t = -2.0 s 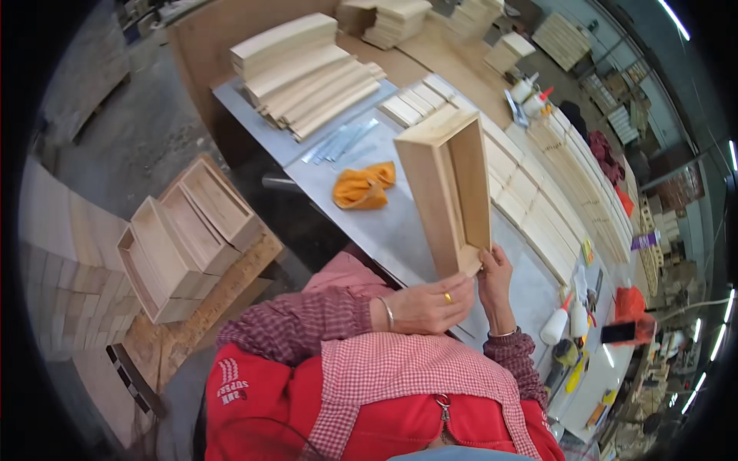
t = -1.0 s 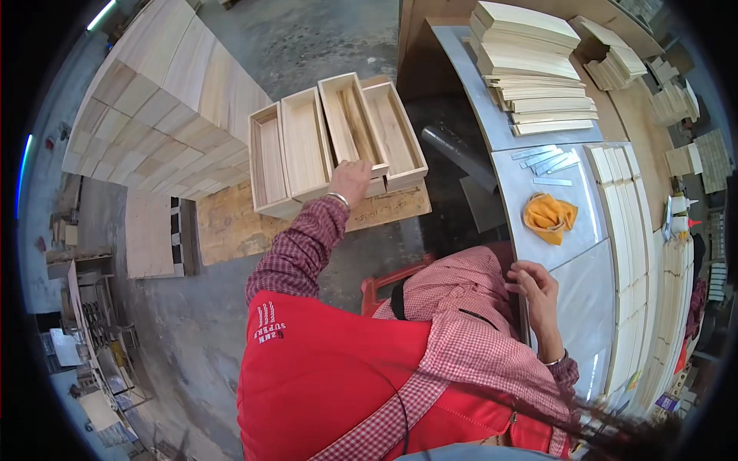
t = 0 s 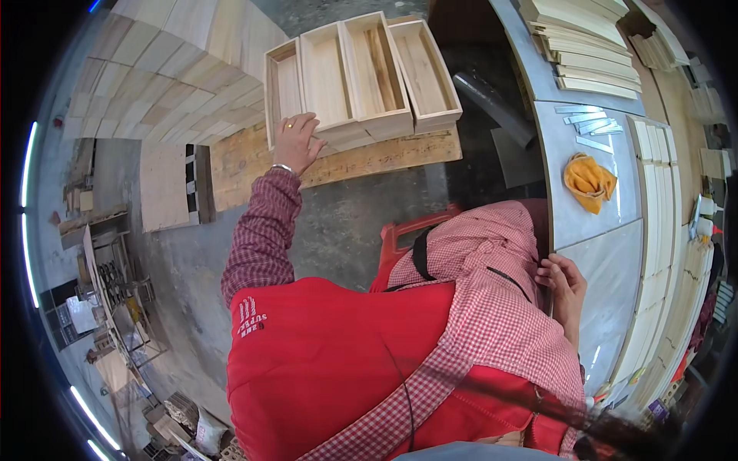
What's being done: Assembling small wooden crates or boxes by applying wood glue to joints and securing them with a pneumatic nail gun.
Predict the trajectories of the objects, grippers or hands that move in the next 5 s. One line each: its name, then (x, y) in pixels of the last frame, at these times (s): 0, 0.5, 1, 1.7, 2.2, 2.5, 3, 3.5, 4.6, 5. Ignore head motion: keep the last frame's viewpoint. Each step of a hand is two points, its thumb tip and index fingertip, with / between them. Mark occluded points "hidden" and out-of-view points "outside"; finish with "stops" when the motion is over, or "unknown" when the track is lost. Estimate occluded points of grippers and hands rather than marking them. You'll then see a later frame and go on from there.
grooved wooden strip that folds into a frame: hidden hidden (687, 261) (673, 275) (663, 286) (645, 273) (632, 283) (615, 315) (629, 361) (650, 350)
left hand: (321, 137)/(317, 123) (324, 131)/(320, 129) (545, 151)/(562, 139) (664, 218)/(673, 212) (654, 241)/(662, 235) (649, 232)/(654, 217) (620, 152)/(615, 154) (600, 142)/(593, 141) (601, 148)/(595, 146) (607, 170)/(600, 162)
right hand: (553, 265)/(550, 255) (556, 279)/(553, 270) (593, 342)/(594, 334) (640, 352)/(639, 344) (652, 337)/(646, 332) (626, 367)/(623, 364) (590, 391)/(591, 385) (569, 387)/(568, 383) (604, 365)/(621, 365) (627, 351)/(660, 350)

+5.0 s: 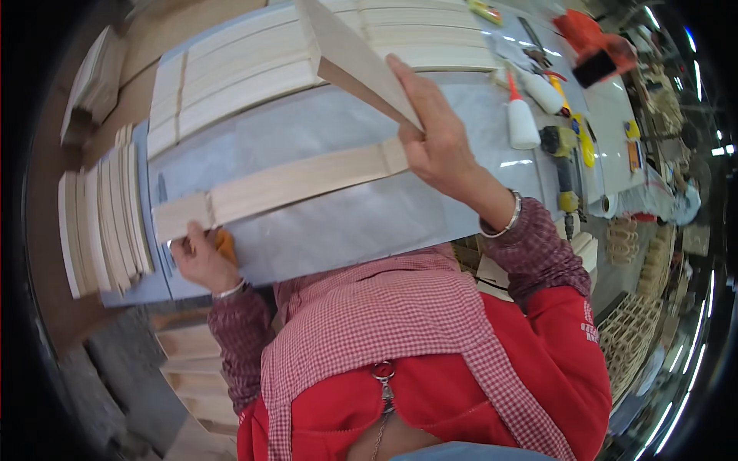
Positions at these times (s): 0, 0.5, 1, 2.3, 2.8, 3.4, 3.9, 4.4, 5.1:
grooved wooden strip that folds into a frame: (352, 156) (305, 178) (286, 192) (300, 189) (295, 190) (290, 195) (295, 192) (312, 187) (318, 187)
left hand: (188, 224)/(188, 224) (254, 225)/(243, 226) (240, 238)/(217, 205) (265, 235)/(235, 185) (270, 238)/(238, 187) (273, 236)/(244, 187) (251, 223)/(240, 207) (236, 209)/(236, 217) (238, 210)/(238, 218)
right hand: (405, 125)/(390, 62) (361, 168)/(315, 131) (341, 202)/(312, 150) (327, 209)/(301, 166) (328, 211)/(303, 168) unknown

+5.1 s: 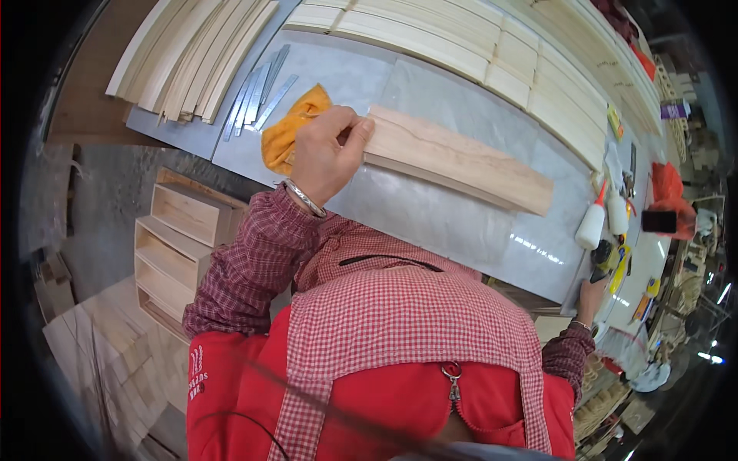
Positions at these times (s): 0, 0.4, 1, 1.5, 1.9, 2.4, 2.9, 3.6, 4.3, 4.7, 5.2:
grooved wooden strip that folds into a frame: (452, 161) (448, 155) (405, 145) (404, 146) (401, 147) (399, 127) (409, 137) (422, 151) (442, 140) (519, 121) (579, 196)
yellow pneumatic nail gun: (604, 260) (628, 257) (421, 90) (407, 76) (450, 121) (417, 142) (431, 147) (499, 182) (537, 195) (664, 287) (705, 353)
left hand: (365, 126)/(358, 132) (372, 126)/(366, 134) (376, 132)/(374, 133) (377, 135)/(374, 135) (376, 126)/(367, 136) (377, 128)/(366, 138) unknown
right hand: (593, 271)/(606, 268) (621, 277)/(621, 272) (483, 194)/(491, 166) (473, 185)/(480, 154) (496, 227)/(502, 192) (473, 243)/(477, 195) (481, 256)/(476, 206) (511, 262)/(519, 249) (532, 268)/(539, 263) (601, 318)/(609, 311) (654, 348)/(674, 311)

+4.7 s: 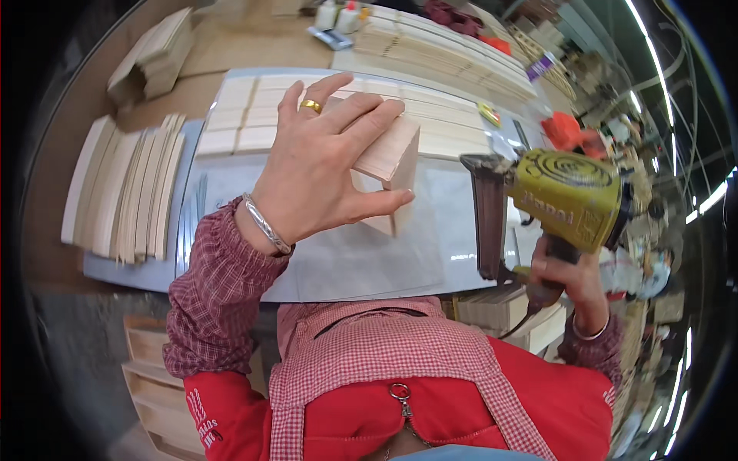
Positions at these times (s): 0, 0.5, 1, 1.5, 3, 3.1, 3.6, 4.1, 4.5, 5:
grooved wooden strip that folds into a frame: (384, 173) (459, 195) (463, 194) (463, 193) (418, 182) (384, 162) (338, 212) (346, 225) (367, 220) (366, 221)
yellow pneumatic nail gun: (553, 207) (603, 202) (612, 193) (607, 189) (598, 203) (585, 212) (551, 222) (537, 222) stops
left hand: (386, 185)/(398, 109) (460, 200)/(487, 150) (465, 206)/(484, 157) (465, 205)/(484, 156) (422, 192)/(434, 119) (390, 155)/(377, 88) (255, 149)/(256, 174) (258, 200)/(262, 220) (267, 221)/(283, 223) (269, 239)/(279, 232)
right hand: (534, 263)/(539, 255) (590, 250)/(594, 215) (592, 239)/(590, 208) (588, 238)/(590, 208) (591, 230)/(593, 217) (577, 232)/(581, 224) (541, 242)/(553, 240) (533, 233)/(545, 227) (448, 228)/(443, 218) (501, 212)/(501, 204)

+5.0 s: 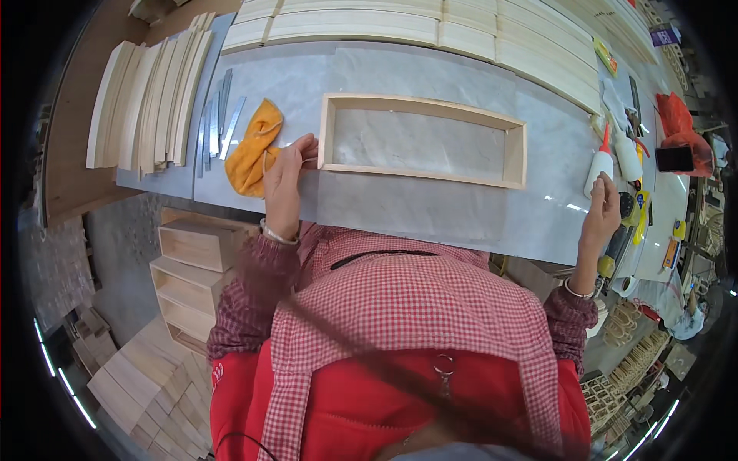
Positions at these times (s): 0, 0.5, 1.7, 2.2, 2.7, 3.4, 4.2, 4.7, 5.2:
grooved wooden strip that folds into a frame: (424, 139) (433, 127) (432, 122) (428, 151) (421, 154) (424, 143) (408, 137) stops
white glue bottle with red nozzle: (600, 169) (600, 169) (600, 169) (600, 169) (601, 170) (535, 135) (461, 138) (453, 141) (457, 110)
left hand: (293, 147)/(312, 137) (291, 85)/(316, 97) (310, 79)/(328, 97) (289, 161)/(307, 162) (315, 149)/(313, 150) (337, 172)/(327, 144) (357, 184)/(336, 143) unknown
right hand: (593, 184)/(595, 173) (553, 132)/(543, 135) (545, 117)/(529, 125) (536, 183)/(526, 181) (591, 177)/(607, 183) (566, 138)/(563, 107) (469, 129)/(476, 94) (457, 138)/(470, 93) (457, 106)/(476, 67)

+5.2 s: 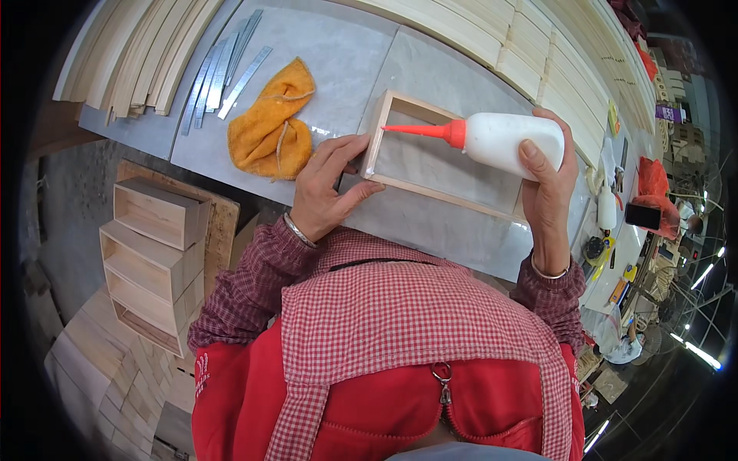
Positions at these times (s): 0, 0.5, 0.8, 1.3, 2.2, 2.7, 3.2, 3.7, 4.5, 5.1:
grooved wooden strip that folds into a frame: (450, 156) (455, 156) (461, 159) (455, 165) (443, 162) (440, 156) (458, 159) (455, 155) (450, 158) (430, 147)
white glue bottle with red nozzle: (505, 142) (517, 116) (543, 140) (581, 185) (591, 227) (575, 263) (518, 214) (507, 207) (577, 239) (600, 250)
left hand: (377, 186)/(369, 140) (374, 188)/(367, 140) (371, 186)/(365, 140) (360, 182)/(355, 139) (351, 175)/(342, 137) (347, 169)/(339, 134) (369, 177)/(365, 136) (373, 176)/(370, 135) (355, 172)/(347, 135) (332, 163)/(327, 132)
right hand: (519, 144)/(538, 111) (531, 118)/(548, 95) (554, 142)/(569, 119) (588, 187)/(601, 171) (595, 230)/(607, 219) (580, 268)/(592, 254) (521, 218)/(545, 183) (514, 208)/(540, 174) unknown

